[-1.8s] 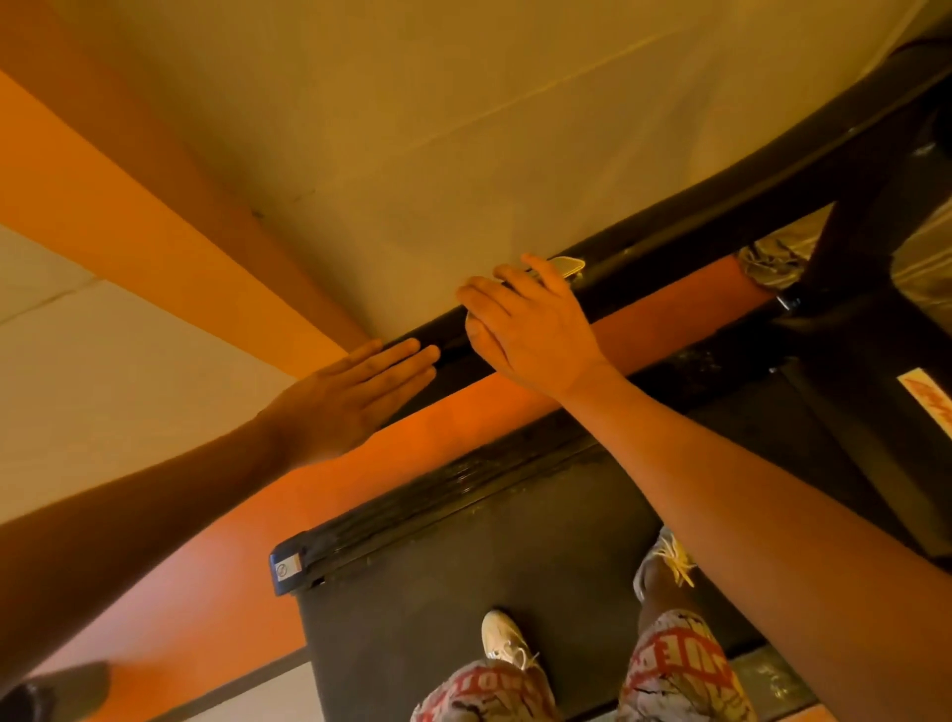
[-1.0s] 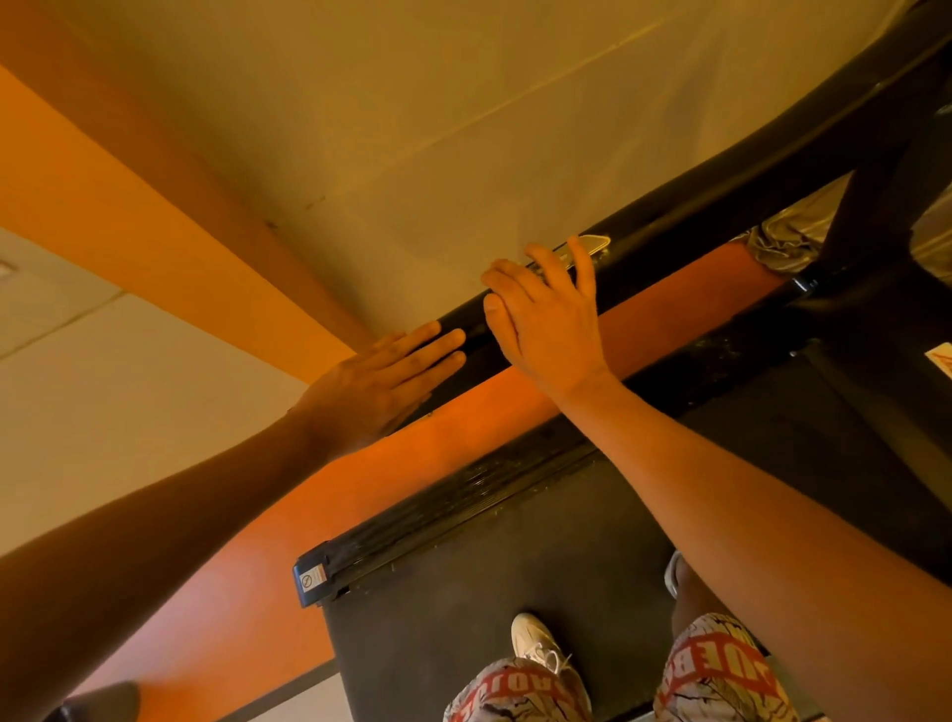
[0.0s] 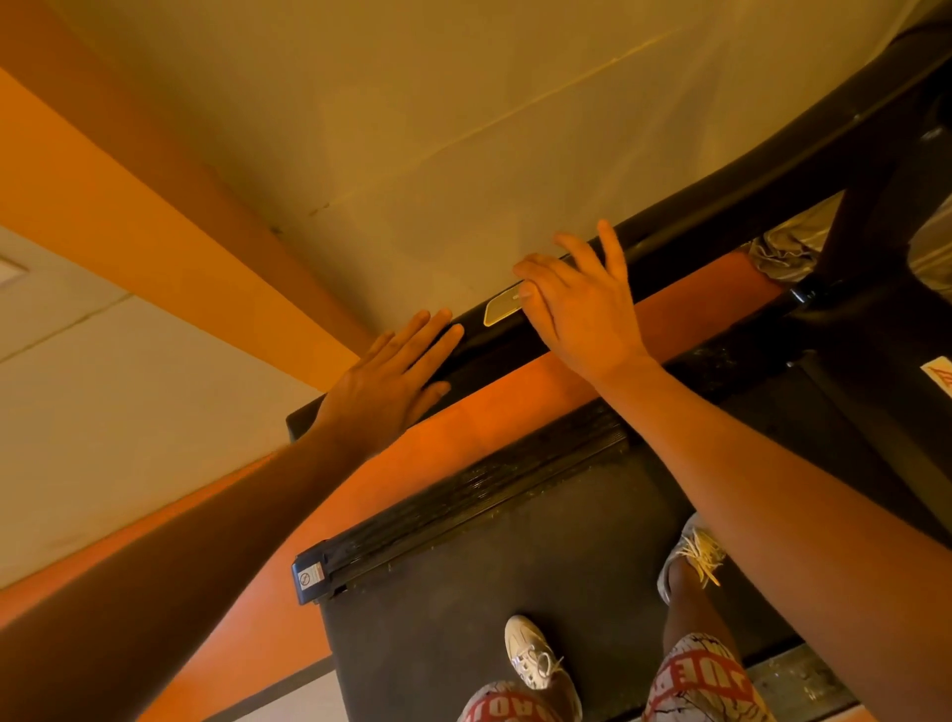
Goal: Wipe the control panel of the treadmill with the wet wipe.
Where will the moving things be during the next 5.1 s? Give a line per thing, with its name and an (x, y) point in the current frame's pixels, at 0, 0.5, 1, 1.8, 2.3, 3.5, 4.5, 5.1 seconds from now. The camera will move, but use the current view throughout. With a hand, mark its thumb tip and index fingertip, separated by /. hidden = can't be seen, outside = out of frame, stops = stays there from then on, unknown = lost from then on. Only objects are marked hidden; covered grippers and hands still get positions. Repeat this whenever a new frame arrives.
right hand: (530, 278)/(528, 266) (500, 305)/(499, 291) (496, 316)/(494, 296) (522, 296)/(525, 279) (557, 266)/(558, 255) (527, 289)/(526, 278) (577, 256)/(572, 244) (567, 272)/(561, 258)

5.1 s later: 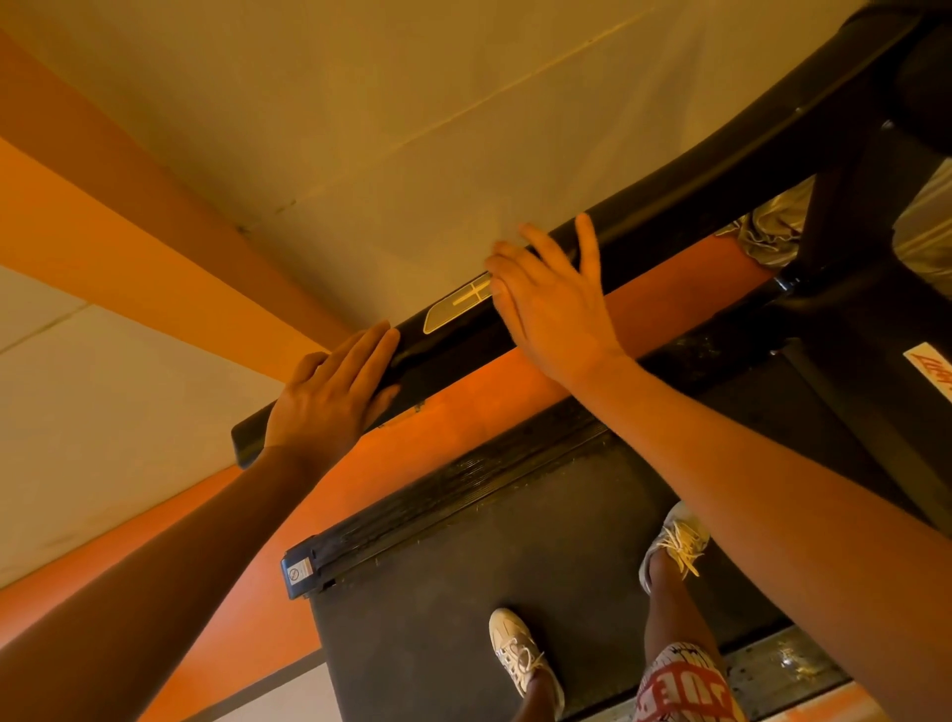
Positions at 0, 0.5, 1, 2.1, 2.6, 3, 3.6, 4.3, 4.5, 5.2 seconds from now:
left hand: (391, 383)/(386, 329) (391, 382)/(384, 327) (390, 383)/(384, 329) (518, 316)/(529, 248) (503, 332)/(542, 250) (512, 329)/(542, 252) (509, 324)/(536, 254) (510, 329)/(541, 251) (513, 329)/(539, 256) (532, 315)/(538, 257)
right hand: (506, 276)/(504, 260) (525, 251)/(523, 243) (548, 236)/(545, 236) (569, 235)/(561, 229) (598, 211)/(592, 206) (620, 203)/(618, 194) (624, 206)/(623, 195) (676, 173)/(672, 165) (677, 168)/(672, 166) (677, 161)/(672, 164)

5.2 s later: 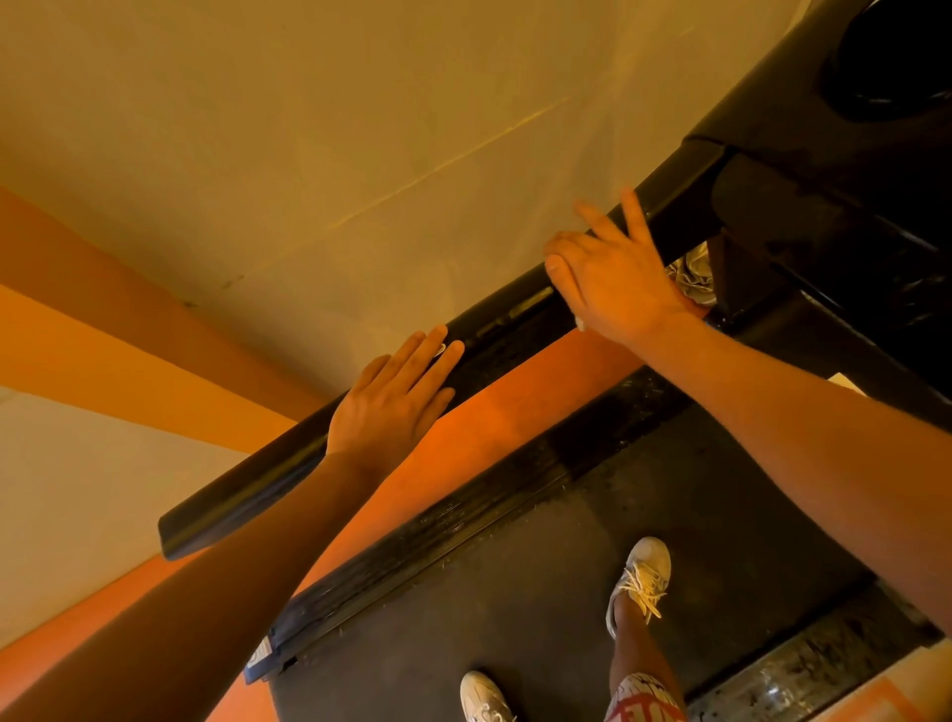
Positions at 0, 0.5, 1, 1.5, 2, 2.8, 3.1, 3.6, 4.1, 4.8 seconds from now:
small folded white wet wipe: (580, 323) (584, 322) (587, 321) (606, 304) (607, 280) (609, 239) (643, 229) (646, 234) (653, 225) hidden
left hand: (445, 392)/(447, 340) (446, 393)/(449, 342) (445, 394)/(446, 341) (445, 395)/(446, 342) (446, 397)/(448, 342) (510, 331)/(521, 276) (514, 332)/(536, 276) (515, 342)/(547, 286) stops
right hand: (555, 256)/(560, 253) (581, 233)/(589, 238) (565, 255)/(567, 249) (587, 266)/(584, 244) (590, 221)/(601, 218) (593, 253)/(636, 225) (625, 240)/(668, 221) (620, 238)/(670, 227) (621, 234)/(671, 219) (618, 212)/(680, 208)

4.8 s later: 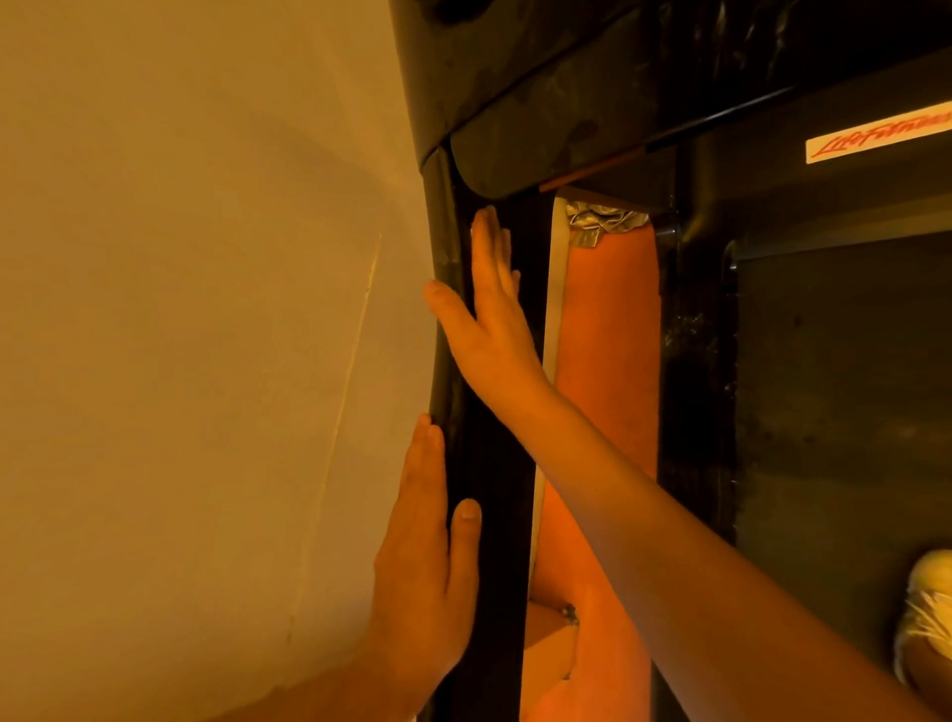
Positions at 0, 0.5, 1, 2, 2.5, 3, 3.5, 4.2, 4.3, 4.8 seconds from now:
small folded white wet wipe: hidden hidden hidden hidden hidden hidden (506, 260) (497, 277) (498, 293) (490, 297)
right hand: (430, 286)/(482, 219) (477, 240)/(499, 202) (500, 224)/(526, 191) (506, 232)/(540, 218) (496, 253)/(530, 228) (487, 266)/(506, 226) (497, 284)/(510, 234) (507, 294)/(490, 265) (497, 309)/(484, 283) (491, 286)/(531, 258)

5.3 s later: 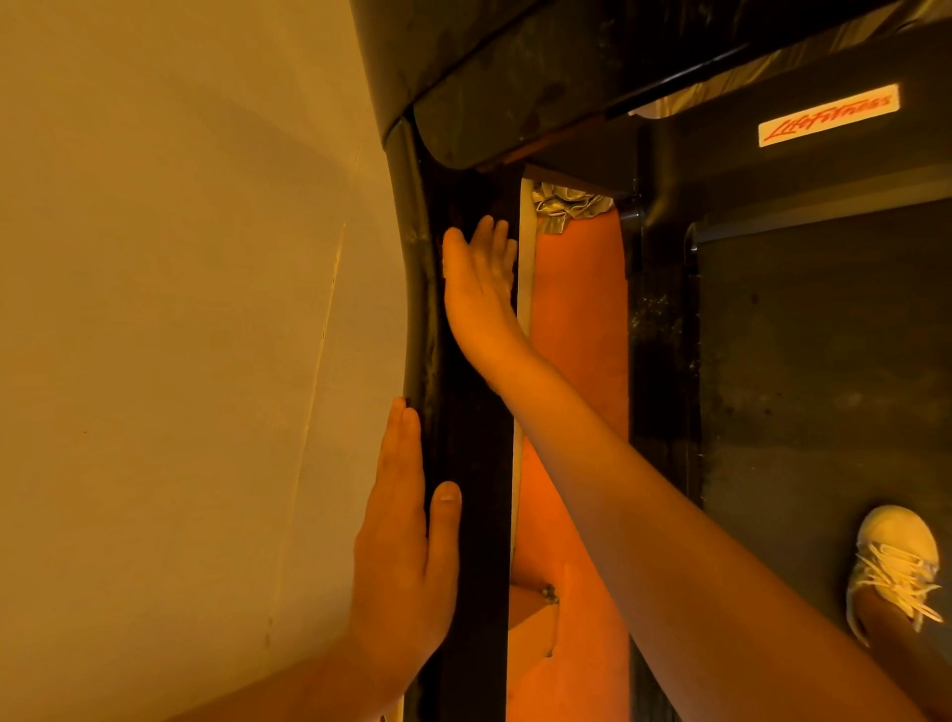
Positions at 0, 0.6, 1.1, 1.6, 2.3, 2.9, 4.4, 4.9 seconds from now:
small folded white wet wipe: (463, 277) (465, 275) (442, 271) (469, 303) hidden hidden hidden (471, 321)
left hand: (447, 483)/(403, 404) (448, 483)/(403, 406) (450, 487)/(407, 414) (451, 484)/(412, 415) (454, 615)/(468, 528) (447, 614)/(476, 534) (446, 615)/(480, 542) (447, 613)/(482, 543)
right hand: (451, 235)/(487, 217) (470, 250)/(506, 235) (453, 245)/(486, 226) (476, 275)/(507, 253) (470, 274)/(504, 258) (458, 267)/(491, 248) (462, 304)/(494, 281) (476, 303)/(510, 284)

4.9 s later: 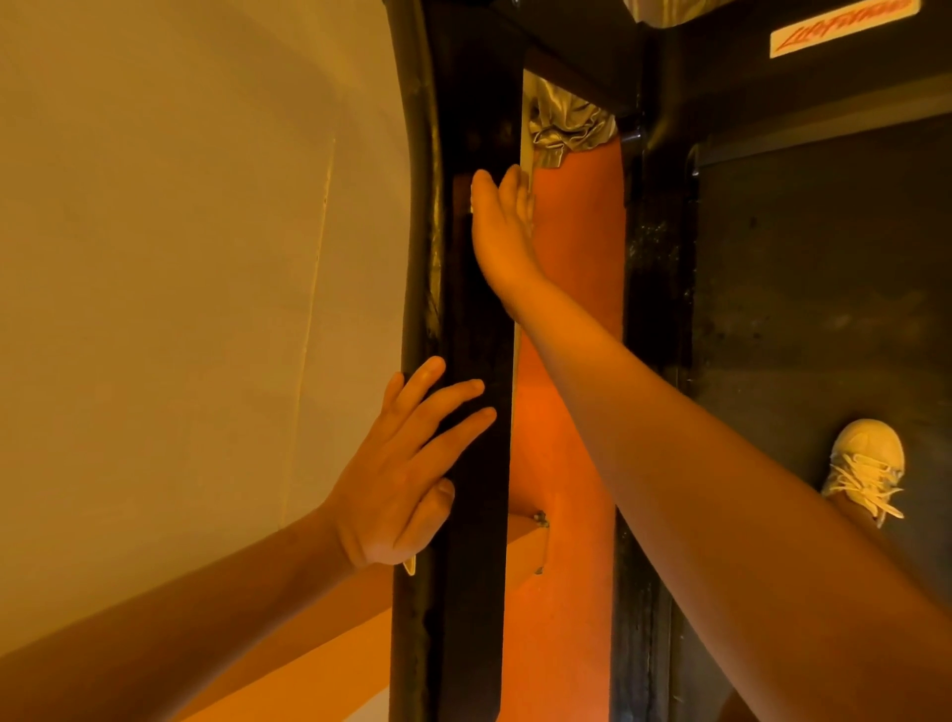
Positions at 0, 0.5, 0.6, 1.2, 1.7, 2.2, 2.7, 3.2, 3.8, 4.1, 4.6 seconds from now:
small folded white wet wipe: (473, 202) (471, 211) (470, 213) (468, 224) (450, 223) (461, 242) (474, 256) (472, 259) (469, 262) (440, 264) (461, 286)
right hand: (479, 177)/(512, 166) (470, 184)/(503, 170) (466, 190)/(498, 172) (477, 196)/(510, 186) (463, 200)/(496, 184) (471, 212)/(504, 195) (482, 227)/(516, 214) (469, 232)/(502, 216) (475, 238)/(506, 218) (453, 234)/(484, 207) (468, 254)/(494, 226)

